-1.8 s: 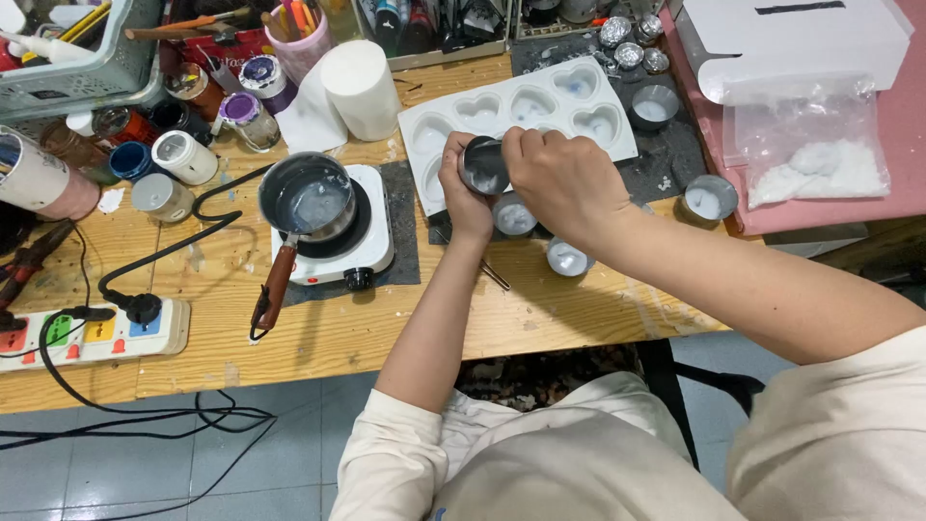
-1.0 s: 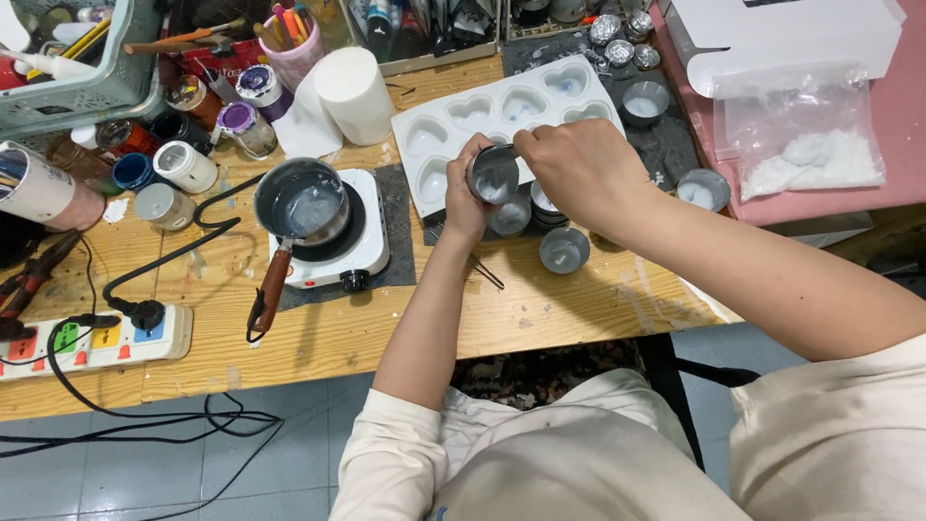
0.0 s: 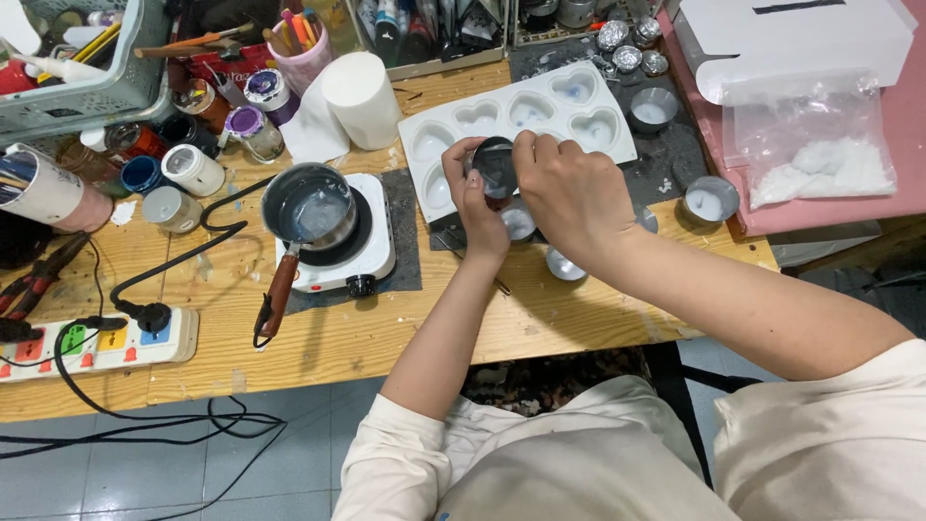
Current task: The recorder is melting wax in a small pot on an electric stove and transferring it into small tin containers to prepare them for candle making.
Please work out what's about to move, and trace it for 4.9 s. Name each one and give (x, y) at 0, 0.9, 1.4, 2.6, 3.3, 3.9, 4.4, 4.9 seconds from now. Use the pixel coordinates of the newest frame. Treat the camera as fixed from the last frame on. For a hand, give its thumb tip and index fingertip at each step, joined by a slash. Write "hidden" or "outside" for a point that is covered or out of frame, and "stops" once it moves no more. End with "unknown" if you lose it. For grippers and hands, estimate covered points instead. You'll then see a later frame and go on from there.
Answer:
small metal tin cup: (495, 166) (488, 172) (489, 155) (518, 151) (513, 153) (208, 174) (244, 172) (242, 156)
metal spoon: (506, 146) (521, 138) (529, 133) (634, 117) (610, 130) (593, 124) (547, 141) (256, 134)
left hand: (475, 168)/(478, 144) (448, 156)/(478, 154) (449, 142)/(489, 126) (481, 143)/(518, 107) (475, 149)/(505, 122) (211, 180)/(177, 136) (216, 155)/(239, 138) (187, 133)/(239, 130)
right hand: (548, 170)/(546, 154) (523, 152)/(527, 153) (565, 147)/(553, 121) (627, 124)/(608, 135) (613, 143)/(601, 142) (595, 140)/(583, 144) (561, 159)/(553, 150) (326, 148)/(274, 108)

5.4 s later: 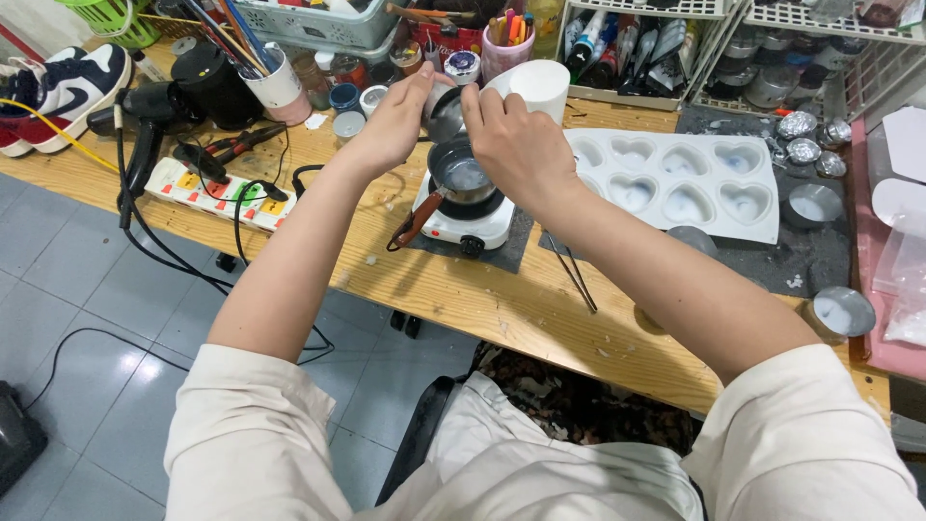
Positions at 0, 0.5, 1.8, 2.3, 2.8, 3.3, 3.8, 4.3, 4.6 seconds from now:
small metal tin cup: (446, 111) (455, 122) (573, 134) (672, 199) (666, 199) (672, 207) (668, 209) (673, 222) (664, 226)
metal spoon: hidden hidden (684, 101) (812, 193) (791, 221) (766, 233) (776, 226) (759, 240) (720, 265)
left hand: (426, 66)/(454, 89) (435, 83)/(452, 94) (539, 87)/(577, 102) (651, 164)/(683, 174) (639, 179)/(668, 173) (646, 181)/(674, 181) (644, 184)/(674, 183) (654, 185)/(685, 197) (651, 189)/(679, 206)
right hand: (499, 129)/(478, 80) (501, 134)/(488, 93) (693, 127)/(667, 138) (814, 180)/(782, 181) (782, 214)/(798, 208) (742, 220)/(762, 213) (763, 218)/(775, 215) (738, 224)/(756, 219) (696, 244)/(715, 232)

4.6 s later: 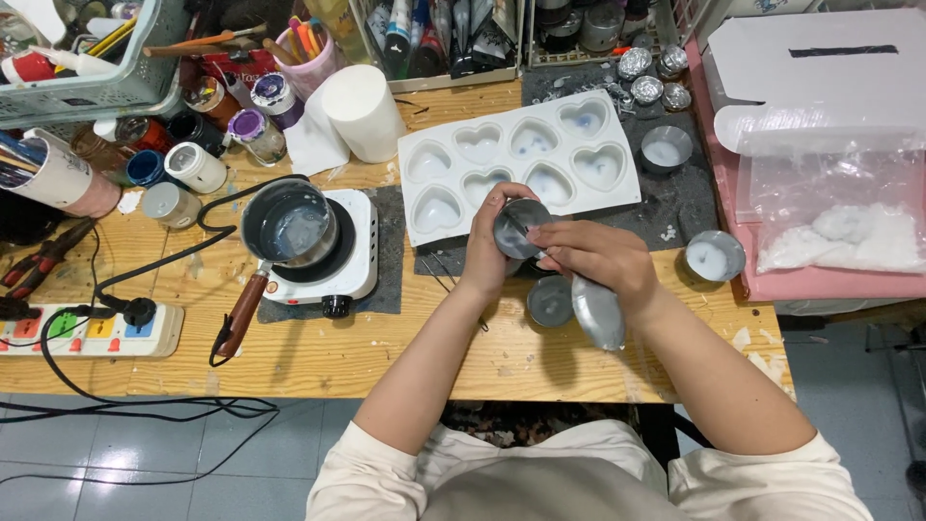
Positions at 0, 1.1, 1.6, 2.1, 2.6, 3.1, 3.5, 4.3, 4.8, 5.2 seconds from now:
metal spoon: (570, 275) (563, 297) (584, 278) (586, 278) (607, 245) (611, 260) (601, 228) (609, 241) (600, 240) (585, 217)
left hand: (495, 193)/(529, 201) (497, 200)/(534, 212) (506, 198)/(538, 212) (499, 197)/(535, 207) (492, 199)/(537, 204) (487, 187)/(541, 195) (498, 198)/(528, 208) (492, 194)/(528, 190) (484, 199)/(519, 181) (471, 195)/(505, 189)
right hand: (544, 255)/(554, 243) (527, 275)/(541, 264) (548, 251)/(551, 247) (548, 254)/(557, 248) (579, 229)/(585, 218) (577, 237)/(589, 233) (569, 222)/(574, 219) (577, 220)/(593, 219) (568, 219)/(583, 220) (564, 209)/(572, 205)

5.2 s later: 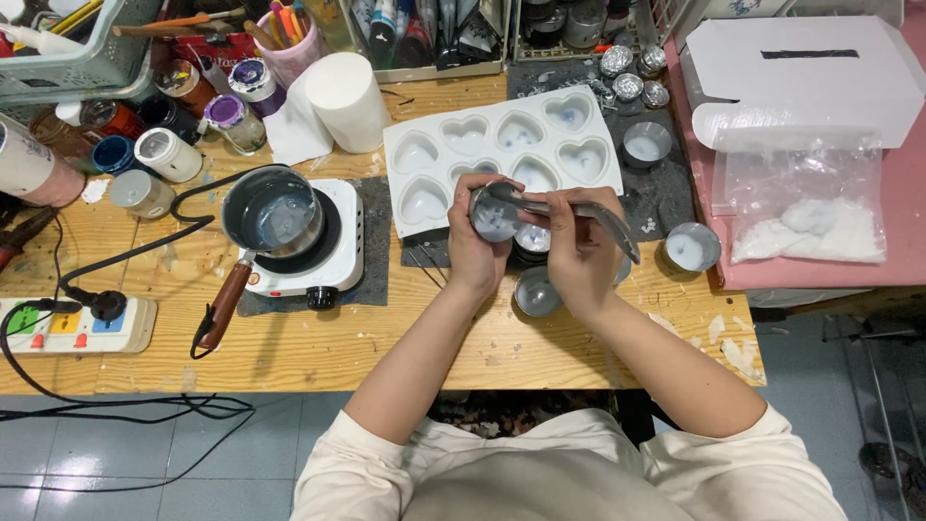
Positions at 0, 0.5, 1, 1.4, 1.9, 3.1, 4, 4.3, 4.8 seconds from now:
metal spoon: (573, 208) (575, 243) (579, 212) (585, 205) (588, 217) (565, 220) (518, 296) (511, 287) (576, 252)
right hand: (553, 201)/(561, 197) (543, 220)/(551, 213) (559, 203)/(564, 195) (565, 200)/(571, 194) (572, 207)/(579, 199) (548, 213)/(553, 204) (496, 282)/(519, 280) (495, 282)/(508, 277) (550, 235)/(562, 231)

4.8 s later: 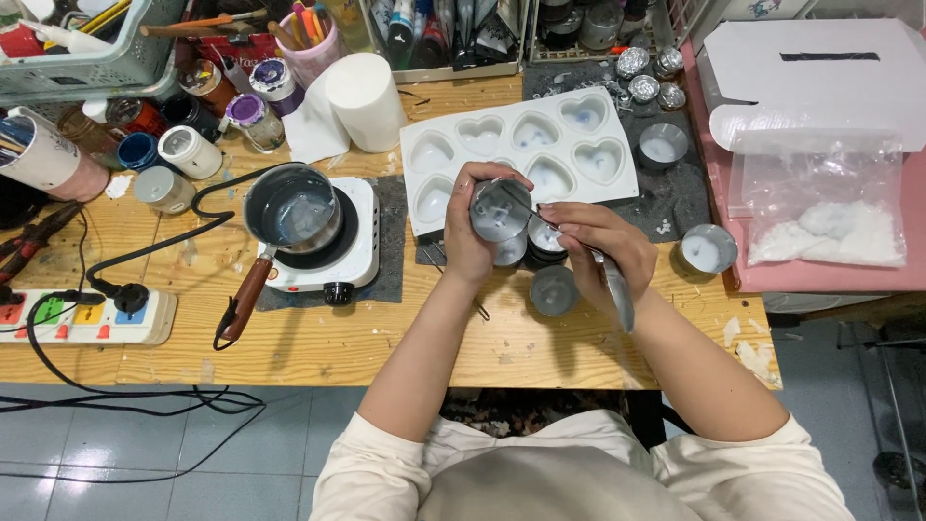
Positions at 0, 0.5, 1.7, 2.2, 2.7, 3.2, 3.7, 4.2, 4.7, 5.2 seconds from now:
small metal tin cup: (501, 208) (510, 216) (499, 210) (278, 214) (247, 193) (359, 189) (683, 198) (691, 220) hidden hidden
metal spoon: (586, 247) (580, 269) (583, 249) (356, 219) (321, 190) (584, 104) (832, 217) (831, 241) (561, 190) (344, 157)
left hand: (463, 179)/(503, 180) (475, 181)/(514, 185) (465, 176)/(506, 178) (253, 157)/(270, 140) (256, 174)/(265, 148) (368, 180)/(345, 131) (672, 221)/(650, 201) (659, 249)/(663, 216) (414, 333)/(410, 313) (285, 317)/(230, 315)
right hand: (560, 230)/(572, 226) (544, 258)/(552, 245) (546, 238)/(554, 236) (316, 225)/(308, 219) (298, 198)/(289, 188) (562, 92)/(562, 90) (844, 210)/(831, 201) (851, 231)/(824, 215) (577, 200)/(586, 187) (381, 146)/(373, 136)

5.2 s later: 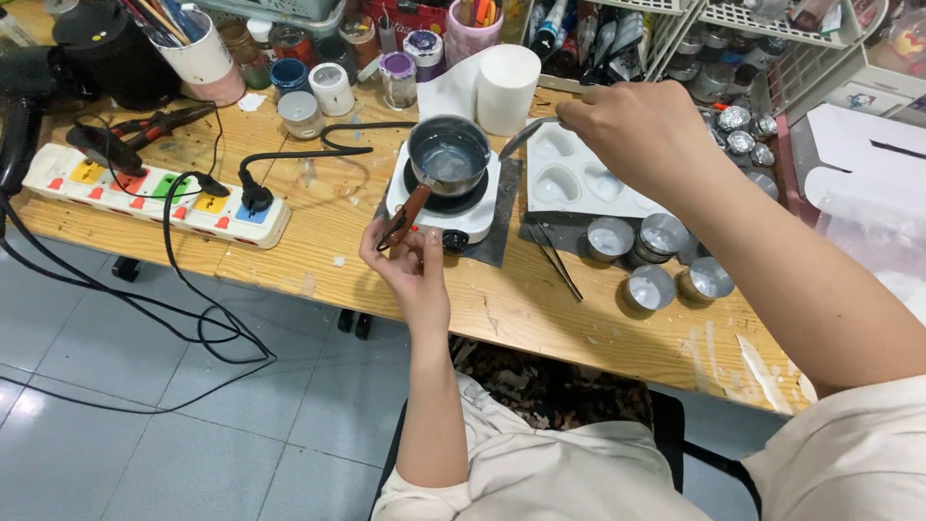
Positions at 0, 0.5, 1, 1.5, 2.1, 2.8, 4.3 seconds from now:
metal spoon: (547, 122) (461, 132) (495, 145) (462, 131) (498, 159) stops
small steel pot with wooden handle: (449, 155) (476, 162) stops
left hand: (433, 235)/(384, 219) (441, 211)/(441, 209) (446, 209)/(443, 206) stops
right hand: (584, 121)/(576, 114) (497, 128)/(486, 107) (533, 139)/(541, 144) (503, 118)/(491, 101) (537, 151)/(544, 155) stops

